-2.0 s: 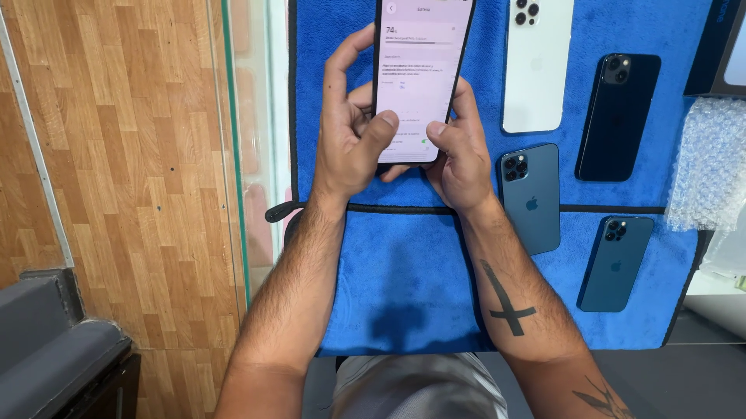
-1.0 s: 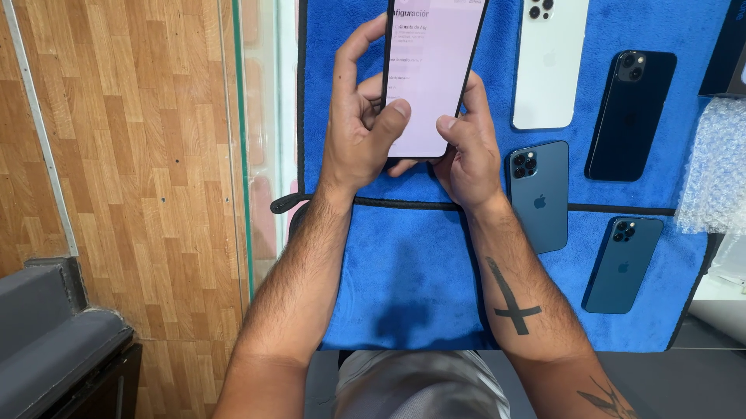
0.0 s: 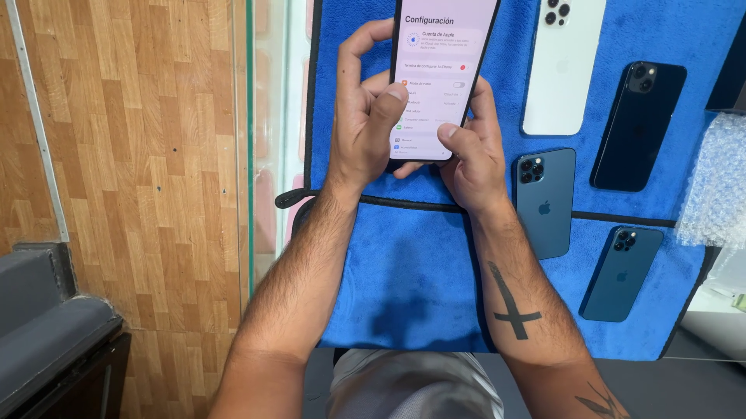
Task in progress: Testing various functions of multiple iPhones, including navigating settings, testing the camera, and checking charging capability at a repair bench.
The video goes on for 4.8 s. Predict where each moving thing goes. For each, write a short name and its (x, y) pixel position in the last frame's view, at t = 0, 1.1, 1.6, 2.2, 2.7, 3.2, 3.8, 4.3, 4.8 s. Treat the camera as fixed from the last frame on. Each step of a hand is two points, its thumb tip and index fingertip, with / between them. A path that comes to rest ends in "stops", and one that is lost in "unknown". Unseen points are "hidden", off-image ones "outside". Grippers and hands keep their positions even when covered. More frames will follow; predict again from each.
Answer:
black-edged iPhone with lit screen: (438, 66) (437, 68) (441, 64) (438, 68) (437, 69) (437, 69) (438, 69) (435, 70) (424, 77)
left hand: (401, 87)/(393, 28) (399, 89)/(394, 20) (399, 94)/(398, 27) (398, 88)/(402, 28) (398, 91)/(399, 28) (399, 90)/(398, 27) (401, 93)/(398, 28) (399, 92)/(396, 28) (419, 92)/(389, 39)
right hand: (441, 127)/(447, 77) (422, 146)/(447, 73) (464, 106)/(445, 77) (442, 121)/(443, 81) (428, 124)/(442, 78) (430, 124)/(442, 77) (423, 127)/(440, 78) (433, 126)/(440, 78) (430, 135)/(433, 79)

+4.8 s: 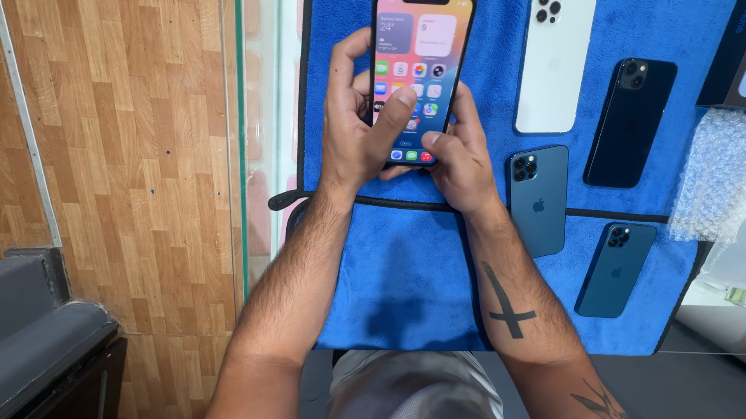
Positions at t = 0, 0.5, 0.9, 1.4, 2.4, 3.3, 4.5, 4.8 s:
black-edged iPhone with lit screen: (416, 77) (391, 91) (412, 88) (419, 94) (433, 90) (434, 89) (419, 93) (417, 95)
left hand: (411, 93)/(380, 39) (418, 88)/(375, 60) (409, 98)/(386, 50) (413, 97)/(404, 46) (419, 109)/(422, 97) (431, 112)/(432, 96) (384, 135)/(390, 87) (392, 138)/(396, 89)
right hand: (424, 135)/(425, 79) (404, 143)/(407, 86) (425, 136)/(422, 90) (436, 131)/(433, 78) (449, 131)/(445, 77) (451, 130)/(443, 80) (452, 132)/(440, 81) (445, 132)/(433, 82)

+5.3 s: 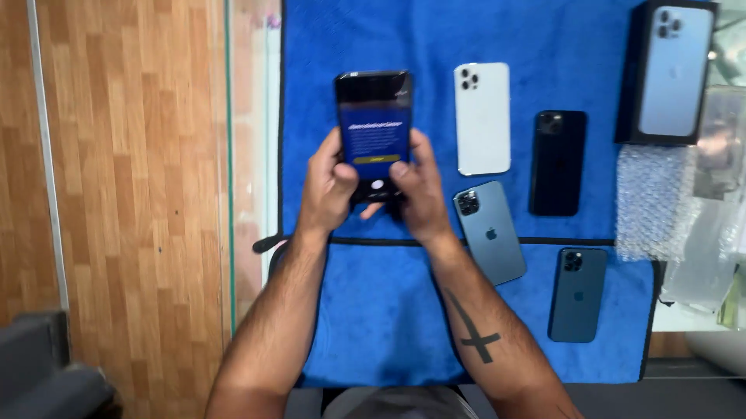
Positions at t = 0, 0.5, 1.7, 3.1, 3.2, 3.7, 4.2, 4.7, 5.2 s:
left hand: (345, 174)/(369, 130) (313, 162)/(370, 142) (318, 161)/(367, 147) (360, 160)/(366, 142) (358, 158)/(366, 141) (348, 156)/(363, 150) (344, 156)/(357, 157) (340, 164)/(372, 142) (342, 164)/(374, 141)
right hand: (395, 163)/(389, 130) (381, 171)/(384, 130) (374, 175)/(391, 132) (382, 165)/(388, 136) (382, 164)/(387, 135) (389, 166)/(388, 132) (391, 168)/(386, 133) (396, 174)/(390, 146) (396, 173)/(389, 140)

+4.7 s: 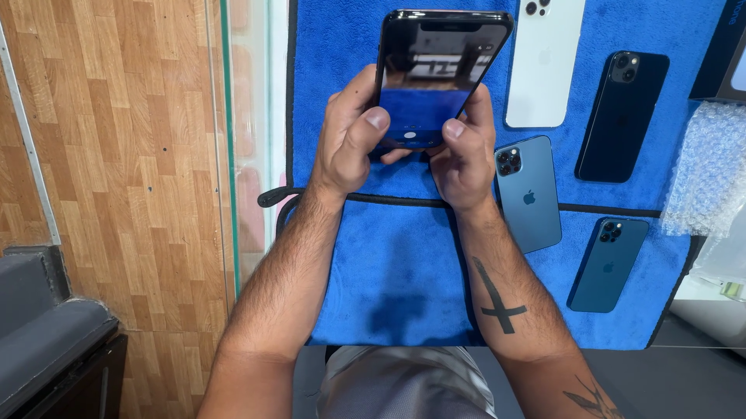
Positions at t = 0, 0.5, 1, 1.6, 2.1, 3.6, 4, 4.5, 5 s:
black-edged iPhone with lit screen: (431, 80) (432, 79) (431, 79) (429, 76) (433, 76) (446, 83) (453, 98) (455, 96) (459, 94)
left hand: (384, 106)/(418, 80) (387, 106)/(422, 78) (389, 106)/(422, 79) (400, 110)/(412, 70) (415, 110)/(413, 82) (377, 110)/(384, 135) (379, 118)/(387, 141) (385, 108)/(409, 127) (387, 106)/(409, 125)
right hand: (444, 123)/(437, 86) (443, 122)/(436, 78) (440, 121)/(434, 81) (434, 129)/(441, 78) (431, 119)/(442, 82) (429, 139)/(448, 91) (438, 143)/(451, 94) (430, 137)/(455, 96) (435, 128)/(449, 98)

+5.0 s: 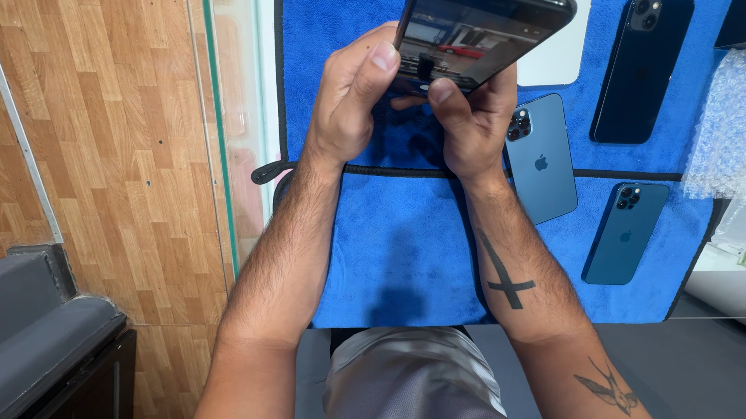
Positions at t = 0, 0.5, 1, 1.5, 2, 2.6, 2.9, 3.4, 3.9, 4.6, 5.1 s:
black-edged iPhone with lit screen: (467, 38) (464, 37) (464, 36) (463, 36) (464, 38) (464, 39) (463, 39) (464, 38) (463, 40) (431, 32) (433, 21)
left hand: (387, 49)/(412, 79) (384, 46)/(425, 62) (380, 42)/(428, 61) (380, 43)/(416, 71) (380, 44)/(419, 67) (379, 44)/(419, 66) (379, 45)/(420, 66) (380, 43)/(411, 78) (380, 45)/(416, 80) (373, 30)/(365, 75) (375, 23)/(380, 75)
right hand: (441, 83)/(456, 49) (431, 90)/(462, 47) (421, 92)/(458, 45) (421, 88)/(456, 46) (429, 86)/(455, 45) (422, 90)/(457, 46) (421, 86)/(454, 47) (420, 85)/(452, 52) (422, 87)/(454, 48) (391, 107)/(466, 1) (402, 99)/outside

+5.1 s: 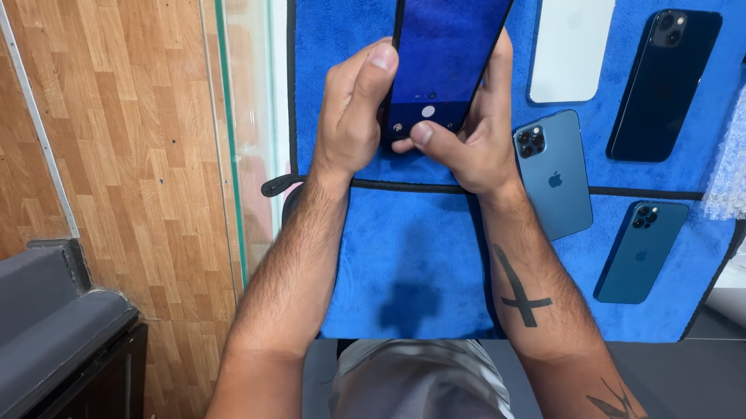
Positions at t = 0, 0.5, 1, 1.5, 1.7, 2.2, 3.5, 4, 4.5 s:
left hand: (386, 49)/(390, 96) (382, 53)/(393, 96) (381, 53)/(406, 87) (383, 52)/(408, 85) (381, 52)/(400, 92) (380, 51)/(406, 86) (381, 52)/(411, 84) (392, 70)/(431, 62) (393, 72)/(429, 64)
right hand: (412, 119)/(474, 18) (436, 111)/(465, 24) (438, 106)/(448, 41) (464, 96)/(450, 32) (466, 95)/(449, 31) (467, 92)/(452, 31) (450, 99)/(453, 34) (458, 96)/(453, 30) (446, 100)/(458, 29)

